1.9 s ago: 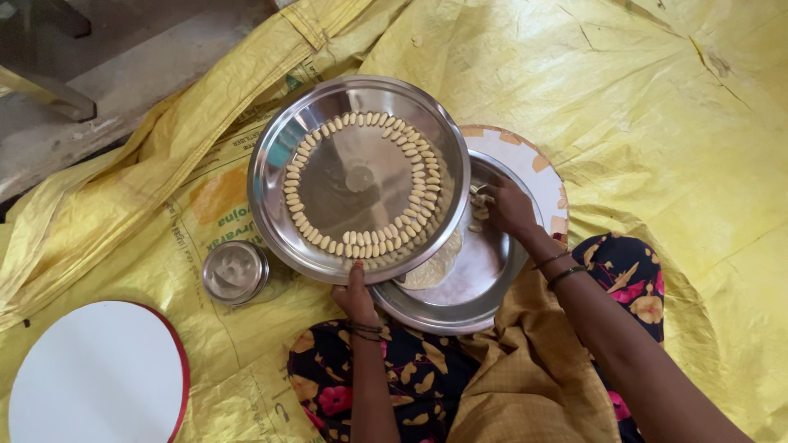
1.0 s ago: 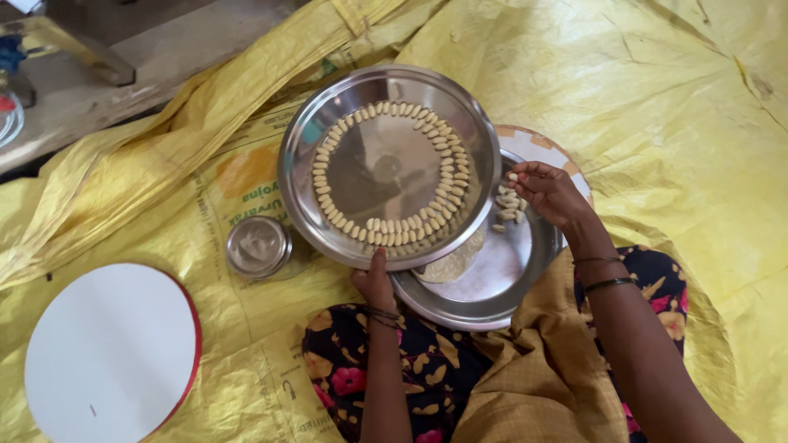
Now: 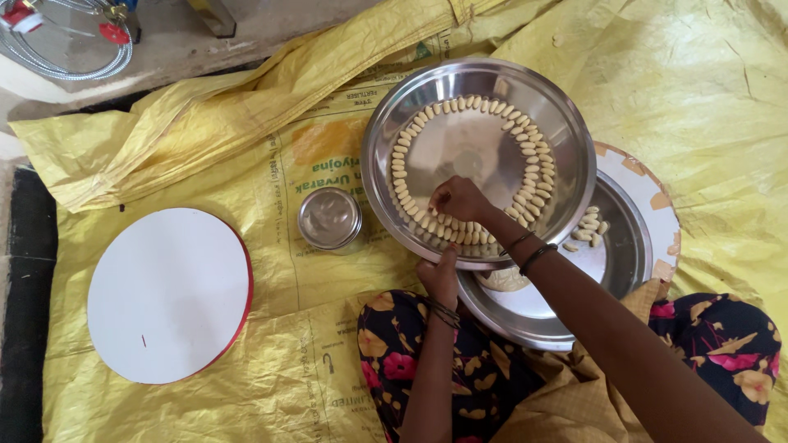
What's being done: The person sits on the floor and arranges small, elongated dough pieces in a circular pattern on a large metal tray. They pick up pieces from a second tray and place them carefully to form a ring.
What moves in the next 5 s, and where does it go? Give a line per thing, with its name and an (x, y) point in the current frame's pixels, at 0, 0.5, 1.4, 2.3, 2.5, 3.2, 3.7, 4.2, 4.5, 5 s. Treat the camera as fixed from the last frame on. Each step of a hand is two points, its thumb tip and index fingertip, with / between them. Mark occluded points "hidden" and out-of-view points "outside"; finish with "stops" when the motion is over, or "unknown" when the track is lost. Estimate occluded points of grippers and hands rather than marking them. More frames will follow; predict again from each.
small elongated dough piece: hidden hidden hidden hidden hidden (602, 175) (452, 199) (433, 205) stops
right hand: (440, 210)/(434, 205) (439, 207)/(431, 205) (631, 177)/(629, 169) (580, 208)/(581, 197) (573, 220)/(579, 205) (607, 181)/(606, 172) (457, 201)/(454, 194) (438, 205)/(433, 199) (437, 202)/(430, 197) (528, 176)/(525, 167)

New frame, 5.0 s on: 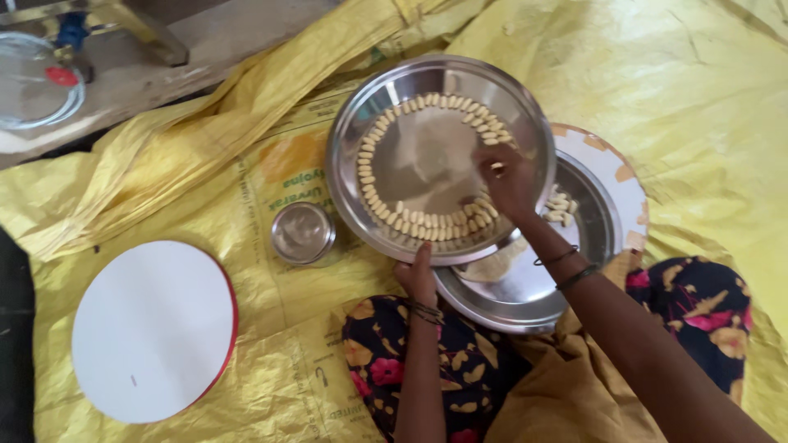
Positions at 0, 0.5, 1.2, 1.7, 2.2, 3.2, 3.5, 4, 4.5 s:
small elongated dough piece: hidden hidden (565, 165) (443, 178) (394, 195) (393, 205) stops
right hand: (483, 167)/(479, 159) (563, 189)/(559, 182) (566, 168)/(570, 163) (451, 182)/(442, 177) (396, 198)/(394, 194) (400, 200)/(395, 200) (402, 202)/(397, 197) (433, 185)/(426, 178) (571, 179)/(570, 176)

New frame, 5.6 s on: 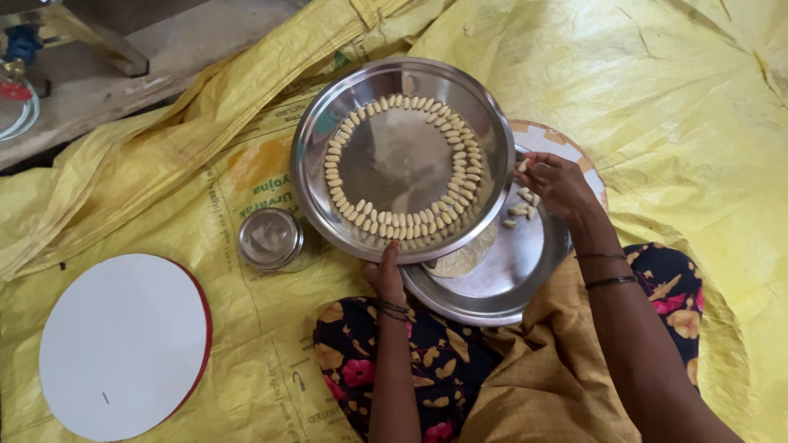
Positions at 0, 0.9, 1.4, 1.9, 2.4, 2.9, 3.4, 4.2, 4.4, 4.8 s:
small elongated dough piece: (522, 166) (356, 195) stops
small elongated dough piece: hidden hidden hidden hidden hidden hidden (520, 176) (413, 182) (392, 183) (363, 188)
right hand: (531, 163)/(526, 159) (360, 192)/(359, 189) (364, 195)/(361, 192) (372, 187)/(367, 183) (532, 138)/(530, 136) (507, 202)/(507, 180) (517, 175)/(519, 170) (413, 185)/(408, 183) (395, 180)/(391, 182) (364, 183)/(364, 185)

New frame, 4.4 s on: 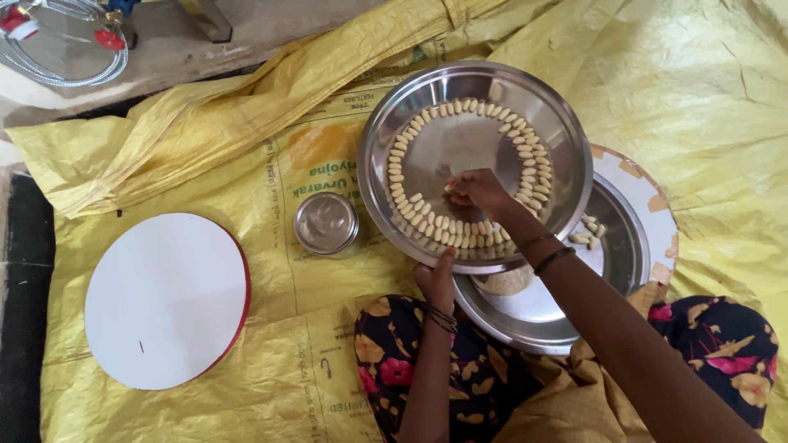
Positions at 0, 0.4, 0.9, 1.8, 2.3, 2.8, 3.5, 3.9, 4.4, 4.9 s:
small elongated dough piece: (449, 187) (420, 187) (416, 191) (417, 189) (414, 187) stops
right hand: (454, 184)/(449, 185) (422, 183)/(421, 185) (419, 187)/(416, 186) (421, 175)/(419, 170) (415, 174)/(413, 170) (414, 179)/(413, 172) (421, 184)/(408, 180) (420, 187)/(411, 189) (434, 187)/(427, 179) (584, 165)/(584, 156)

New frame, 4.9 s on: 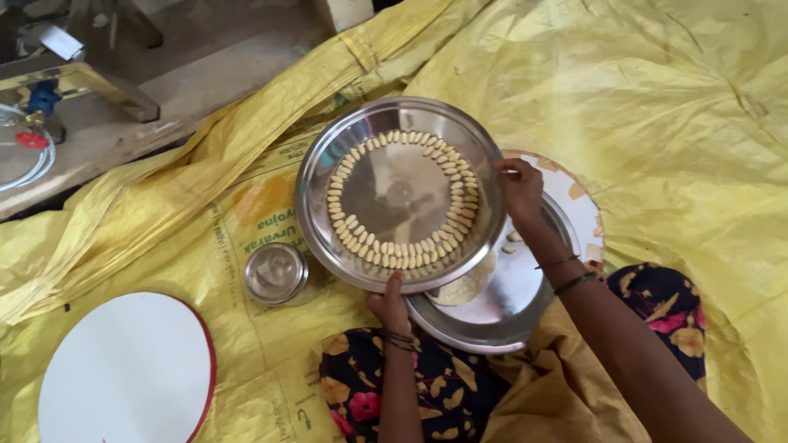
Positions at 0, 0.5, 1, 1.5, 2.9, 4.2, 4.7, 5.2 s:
right hand: (500, 173)/(497, 164) (534, 197)/(532, 191) (525, 232)/(519, 228) (533, 225)/(527, 219) (359, 206)/(359, 203) (405, 192)/(401, 187) (538, 208)/(530, 201) (525, 244)/(523, 235)

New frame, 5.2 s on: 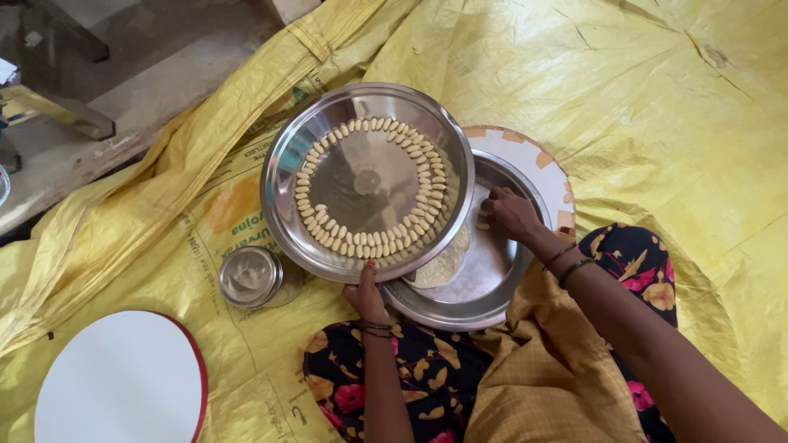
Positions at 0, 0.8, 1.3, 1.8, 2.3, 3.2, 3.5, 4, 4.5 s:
small elongated dough piece: hidden (486, 167) (370, 195) (315, 197) (315, 202) stops
right hand: (488, 221)/(485, 212) (498, 166)/(493, 161) (372, 195)/(368, 198) (316, 196)/(316, 193) (319, 199)/(314, 196) (324, 197)/(316, 193) (343, 188)/(338, 181) (482, 141)/(479, 135) (494, 217)/(487, 207)

